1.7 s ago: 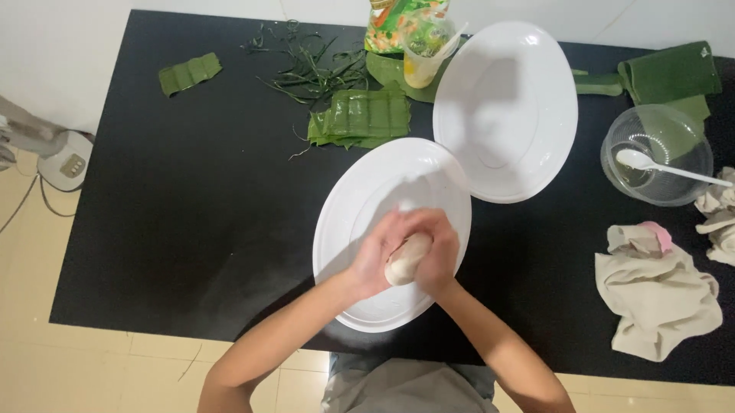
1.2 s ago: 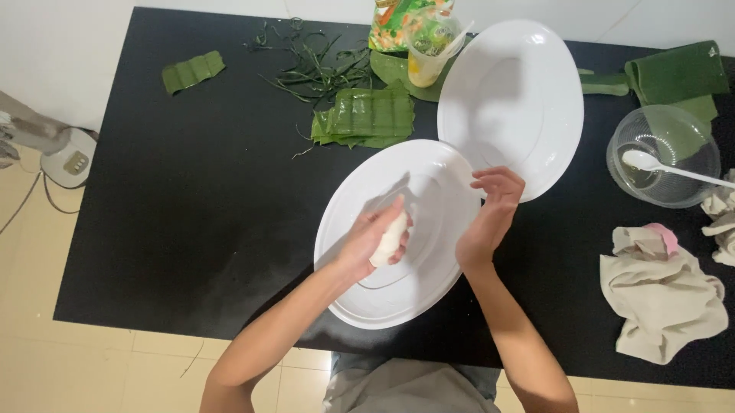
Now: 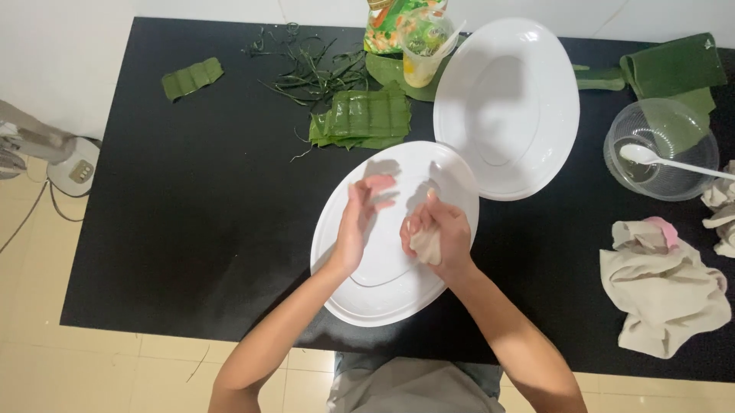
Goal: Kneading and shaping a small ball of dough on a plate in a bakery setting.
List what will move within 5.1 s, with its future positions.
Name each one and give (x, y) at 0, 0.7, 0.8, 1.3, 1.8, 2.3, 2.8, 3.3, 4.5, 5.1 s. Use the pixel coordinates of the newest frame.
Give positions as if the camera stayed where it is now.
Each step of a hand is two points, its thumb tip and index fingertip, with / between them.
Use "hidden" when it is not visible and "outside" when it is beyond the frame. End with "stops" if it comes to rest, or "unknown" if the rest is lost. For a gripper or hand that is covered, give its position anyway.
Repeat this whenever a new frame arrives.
white dough ball: (426, 244) (377, 230) (370, 233) (407, 248) (359, 218) (405, 230) (417, 235) (369, 226) (389, 252) (377, 221)
left hand: (350, 185)/(388, 178) (379, 188)/(397, 215) (374, 192)/(387, 219) (406, 266)/(435, 208) (339, 195)/(388, 201) (317, 234)/(361, 176) (374, 184)/(410, 192) (374, 183)/(379, 209) (393, 205)/(410, 218) (389, 196)/(391, 215)
right hand: (433, 193)/(424, 227) (529, 192)/(465, 145) (527, 188)/(463, 145) (470, 206)/(403, 185) (492, 198)/(417, 166) (414, 193)/(396, 207) (434, 223)/(409, 224) (471, 232)/(443, 167) (380, 295)/(377, 224) (455, 188)/(414, 175)

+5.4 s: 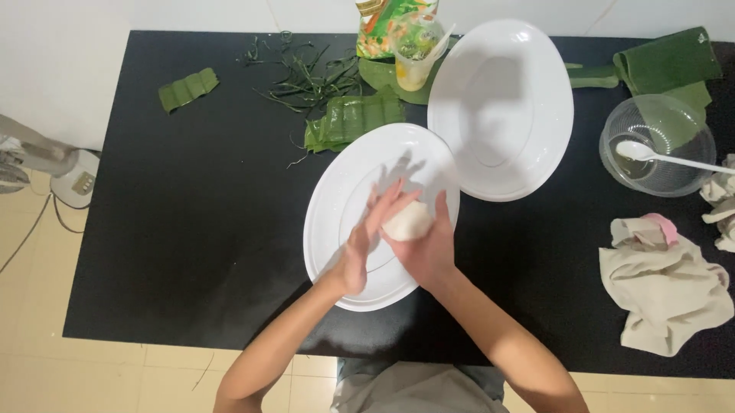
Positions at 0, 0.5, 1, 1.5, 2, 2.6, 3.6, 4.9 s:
white dough ball: (408, 221) (418, 261) (370, 232) (371, 209) (368, 223) (365, 240) (346, 249) (348, 244)
left hand: (340, 252)/(399, 183) (366, 193)/(390, 192) (372, 193)/(390, 213) (367, 199)/(382, 185) (385, 247)/(394, 240) (362, 245)/(354, 209) (356, 266)/(344, 231) (360, 268)/(323, 208)
right hand: (444, 187)/(406, 195) (427, 241)/(395, 260) (462, 268)/(430, 190) (458, 198)/(424, 178) (472, 195)/(446, 174) (388, 221)/(397, 222) (350, 248)/(370, 243) (360, 245)/(360, 244)

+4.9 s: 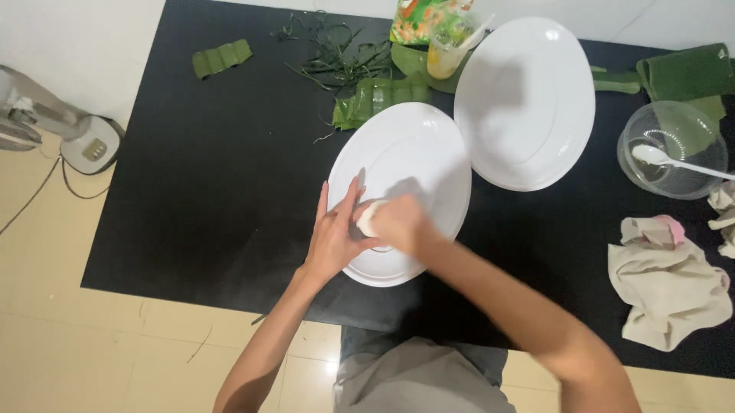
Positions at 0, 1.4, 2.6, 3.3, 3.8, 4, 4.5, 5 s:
white dough ball: (371, 219) (366, 226) (386, 217) stops
left hand: (385, 240)/(355, 179) (387, 239)/(375, 201) (377, 237)/(381, 220) (383, 221)/(373, 206) (388, 229)/(375, 198) (389, 239)/(370, 192) (388, 250)/(383, 220) (391, 247)/(387, 231)
right hand: (379, 224)/(379, 223) (374, 242)/(380, 222) (395, 244)/(382, 222) (384, 224)/(406, 213) (381, 219)/(403, 199) (376, 216)/(387, 198) (387, 237)/(390, 203) (392, 249)/(386, 225)

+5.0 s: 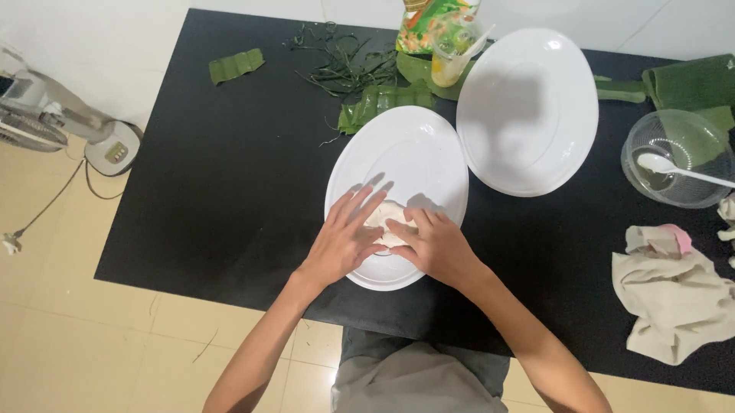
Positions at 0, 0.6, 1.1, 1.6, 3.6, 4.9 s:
white dough ball: (388, 224) (388, 225) (394, 232) (399, 232) (391, 239) (391, 239)
green and white tapioca starch bag: (435, 18) (435, 18) (435, 18) (435, 18) hidden (340, 204)
left hand: (390, 247)/(386, 232) (389, 248)/(386, 234) (392, 249)/(385, 230) (401, 261)/(404, 210) (351, 153)/(360, 129) (304, 206)/(306, 207)
right hand: (392, 250)/(387, 226) (393, 252)/(389, 234) (395, 254)/(389, 234) (409, 195)/(411, 200) unknown

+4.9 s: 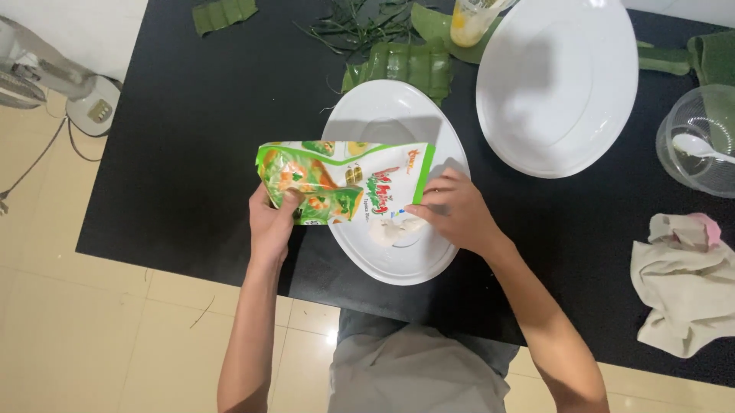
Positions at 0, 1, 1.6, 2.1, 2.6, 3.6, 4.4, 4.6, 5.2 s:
green and white tapioca starch bag: (345, 184) (345, 170) (344, 169) (348, 156) (332, 138) (311, 98) outside outside outside
left hand: (303, 184)/(305, 183) (283, 163)/(312, 172) (277, 161)/(313, 173) (262, 150)/(322, 169) (252, 146)/(325, 169) (261, 146)/(345, 146) (242, 207)/(298, 195) (217, 222)/(276, 209) (215, 207)/(250, 200)
right hand: (411, 203)/(423, 210) (421, 194)/(433, 208) (420, 191)/(431, 204) (424, 171)/(440, 194) (399, 133)/(423, 159) (336, 46)/(393, 70) unknown

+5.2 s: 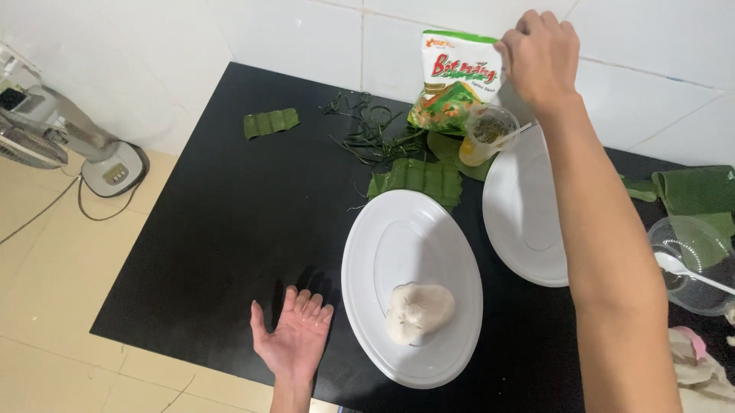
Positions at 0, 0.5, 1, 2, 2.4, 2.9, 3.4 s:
white dough ball: (418, 312) (418, 312) (418, 312) (418, 312) (420, 318) (416, 317) (447, 330)
white oval plate: (412, 288) (412, 288) (412, 288) (414, 290) (414, 292) (412, 287) (449, 294)
left hand: (254, 301)/(288, 297) (260, 299)/(292, 295) (283, 296)/(308, 299) (359, 313)/(350, 302) (367, 331)/(356, 307) (369, 328)/(357, 306) (414, 346)/(421, 303)
right hand: (498, 40)/(508, 43) (501, 42)/(521, 41) (523, 95)/(538, 106) (482, 301)/(490, 292) (473, 327)/(483, 303) (474, 337)/(484, 312) (513, 366)/(517, 338)

